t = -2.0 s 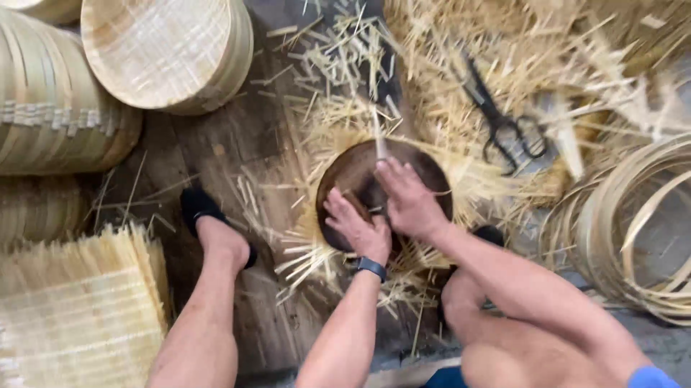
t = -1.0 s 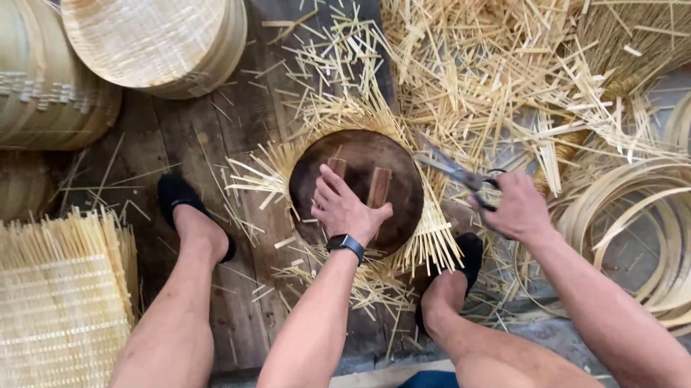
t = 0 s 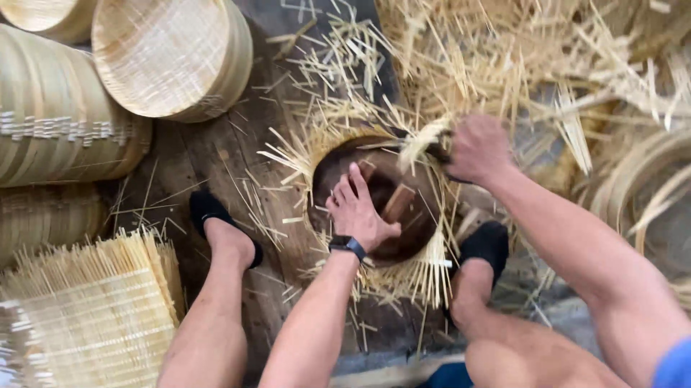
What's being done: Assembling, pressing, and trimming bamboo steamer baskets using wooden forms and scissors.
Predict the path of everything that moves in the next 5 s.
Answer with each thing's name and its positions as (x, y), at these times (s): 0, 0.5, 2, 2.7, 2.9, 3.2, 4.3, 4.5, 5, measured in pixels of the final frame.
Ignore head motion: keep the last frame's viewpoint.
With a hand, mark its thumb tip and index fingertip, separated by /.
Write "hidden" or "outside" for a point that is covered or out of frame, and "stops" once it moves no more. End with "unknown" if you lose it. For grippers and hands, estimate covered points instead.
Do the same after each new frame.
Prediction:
black metal scissors: (430, 148) (419, 145) (439, 144) (449, 149) (437, 146) (444, 146) (419, 148) (446, 145) (442, 125)
left hand: (397, 229)/(347, 165) (385, 241)/(370, 165) (386, 256)/(380, 191) (396, 244)/(378, 188) (387, 250)/(380, 193) (381, 251)/(391, 199) (377, 246)/(395, 223) (363, 254)/(382, 233) (359, 260)/(369, 235)
right hand: (462, 155)/(473, 148) (455, 151)/(467, 137) (475, 142)/(483, 144) (465, 149)/(486, 146) (457, 133)/(468, 143) (467, 142)/(475, 136) (446, 148)/(460, 123) (483, 143)/(491, 142) (468, 148)/(485, 143)

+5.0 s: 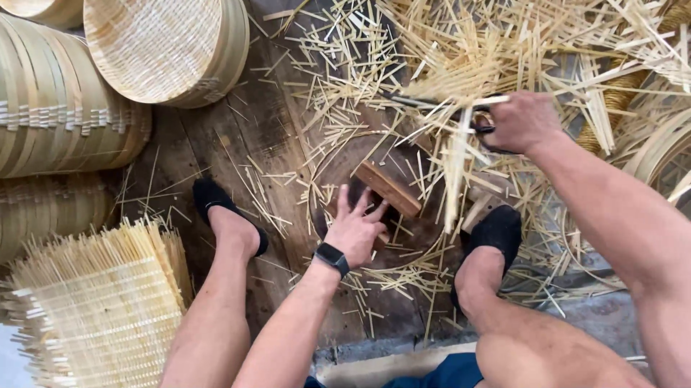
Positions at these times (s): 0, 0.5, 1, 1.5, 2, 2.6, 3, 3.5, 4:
black metal scissors: (459, 113) (441, 142) (598, 138) (618, 14) (526, 125) (518, 131) stops
round dark wooden form with two battens: (379, 202) (381, 209) (390, 217) (391, 221) (393, 216) (397, 219) (386, 219) (389, 223) (385, 206)
round woven bamboo basket tray: (379, 202) (381, 209) (390, 217) (391, 221) (393, 216) (397, 219) (386, 219) (389, 223) (385, 206)
heap of bamboo strip offcuts: (507, 52) (507, 52) (571, 51) outside (566, 36) stops
left hand: (372, 254)/(382, 228) (417, 219)/(363, 176) (426, 231)/(377, 183) (424, 232)/(376, 185) (377, 167)/(360, 149) (403, 154)/(394, 150) (336, 166)/(329, 175) (333, 192)/(326, 190) (332, 229)/(328, 231)
right hand: (487, 136)/(505, 131) (488, 139)/(489, 133) (583, 148)/(611, 153) (609, 35)/(687, 7) (528, 148)/(550, 150) (442, 188)/(447, 189) (445, 206)/(454, 199) (451, 208)/(459, 207) (454, 197)/(459, 195)

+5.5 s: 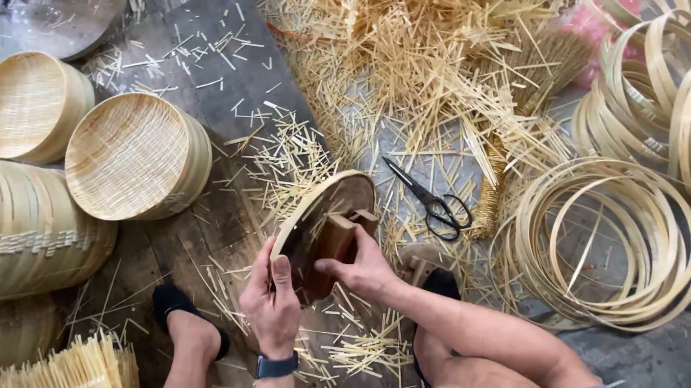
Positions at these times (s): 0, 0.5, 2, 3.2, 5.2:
round dark wooden form with two battens: (329, 237) (364, 257) (329, 272) (342, 242) (292, 248)
round woven bamboo basket tray: (315, 221) (321, 242) (292, 211) (81, 159) (113, 191)
square woven bamboo mat: (70, 369) (70, 369) (70, 369) (70, 369) outside
left hand: (285, 259)/(271, 242) (276, 250)/(271, 229) (344, 275)/(338, 250) (153, 207)/(142, 195) outside
right hand: (317, 263)/(334, 225) (372, 274)/(372, 238) (403, 260)/(396, 254) (432, 248)/(426, 242) (386, 243)/(385, 251)

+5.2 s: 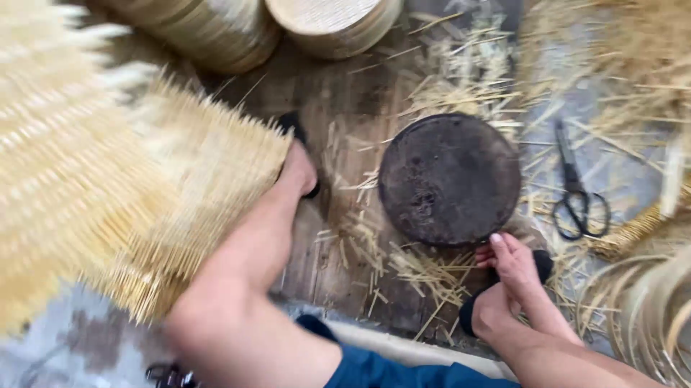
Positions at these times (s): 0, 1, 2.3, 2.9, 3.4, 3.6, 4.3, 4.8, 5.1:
round dark wooden form with two battens: (449, 180) (452, 183) (463, 226) hidden hidden hidden hidden hidden hidden
square woven bamboo mat: (59, 162) (156, 166) (445, 111) (454, 184) (457, 177) (458, 172) (460, 196) stops
left hand: (81, 141)/(97, 139) (241, 212)/(197, 174) (353, 239)/(375, 205) (373, 181)/(359, 169) (386, 176)/(347, 145) (424, 239)/(408, 248) (418, 264)/(412, 260) (454, 309)/(445, 310) (537, 234)/(532, 228)
right hand: (494, 236)/(484, 242) (507, 241)/(489, 250) (575, 226)/(532, 223) (516, 223)/(514, 217) (520, 221)/(519, 215) (518, 218)/(520, 215) (683, 340)/outside outside outside

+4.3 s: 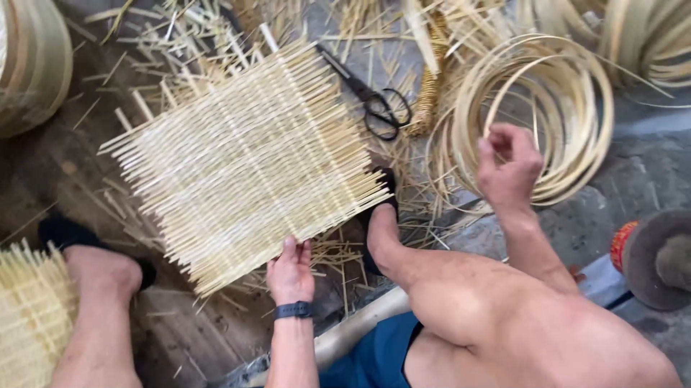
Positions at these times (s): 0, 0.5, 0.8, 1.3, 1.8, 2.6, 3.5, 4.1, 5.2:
thin bamboo hoop: (548, 119) (580, 102) (570, 58) (122, 123) (222, 175) (275, 208) (222, 167) (246, 170) (263, 174)
left hand: (288, 239)/(282, 239) (335, 255)/(333, 259) (286, 185)/(300, 167) (98, 231)/(138, 197) (108, 229)/(139, 226) (154, 217)/(167, 238) (137, 228)/(145, 217) (178, 212)/(168, 208) (200, 215)/(191, 210)
right hand: (479, 141)/(489, 128) (530, 177)/(532, 166) (477, 165)/(472, 155) (279, 192)/(277, 173) (280, 54)/(274, 108) (299, 92)/(324, 117) (297, 121)/(297, 116) (312, 135)/(314, 125) (329, 138)/(333, 132)

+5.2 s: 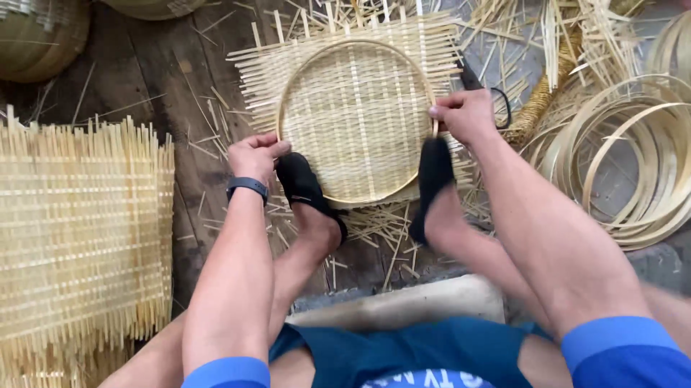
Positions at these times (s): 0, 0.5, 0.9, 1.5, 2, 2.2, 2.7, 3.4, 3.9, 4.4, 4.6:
square woven bamboo mat: (354, 116) (348, 80) (355, 46) (357, 82) (350, 51) (346, 39) (339, 100) (358, 131) (397, 102) (407, 92) (392, 101)
thin bamboo hoop: (356, 122) (368, 111) (368, 107) (357, 133) (353, 115) (355, 112) (344, 117) (344, 135) (355, 127) hidden hidden
left hand: (285, 141)/(276, 135) (335, 43)/(329, 30) (334, 33)/(337, 28) (332, 50)/(320, 67) (295, 27)/(293, 26) (274, 58)/(271, 65) (258, 72)/(262, 87) (269, 116)/(270, 117) (245, 125)/(267, 120) (346, 138)/(288, 124) (344, 148)/(287, 129)
right hand: (431, 107)/(435, 103) (343, 202)/(332, 157) (359, 149)/(337, 138) (375, 45)/(371, 47) (318, 10)/(309, 9) (282, 49)/(298, 50) outside (409, 127)/(412, 126) (458, 87)/(432, 101) (384, 117)/(388, 65) (359, 125)/(340, 77)

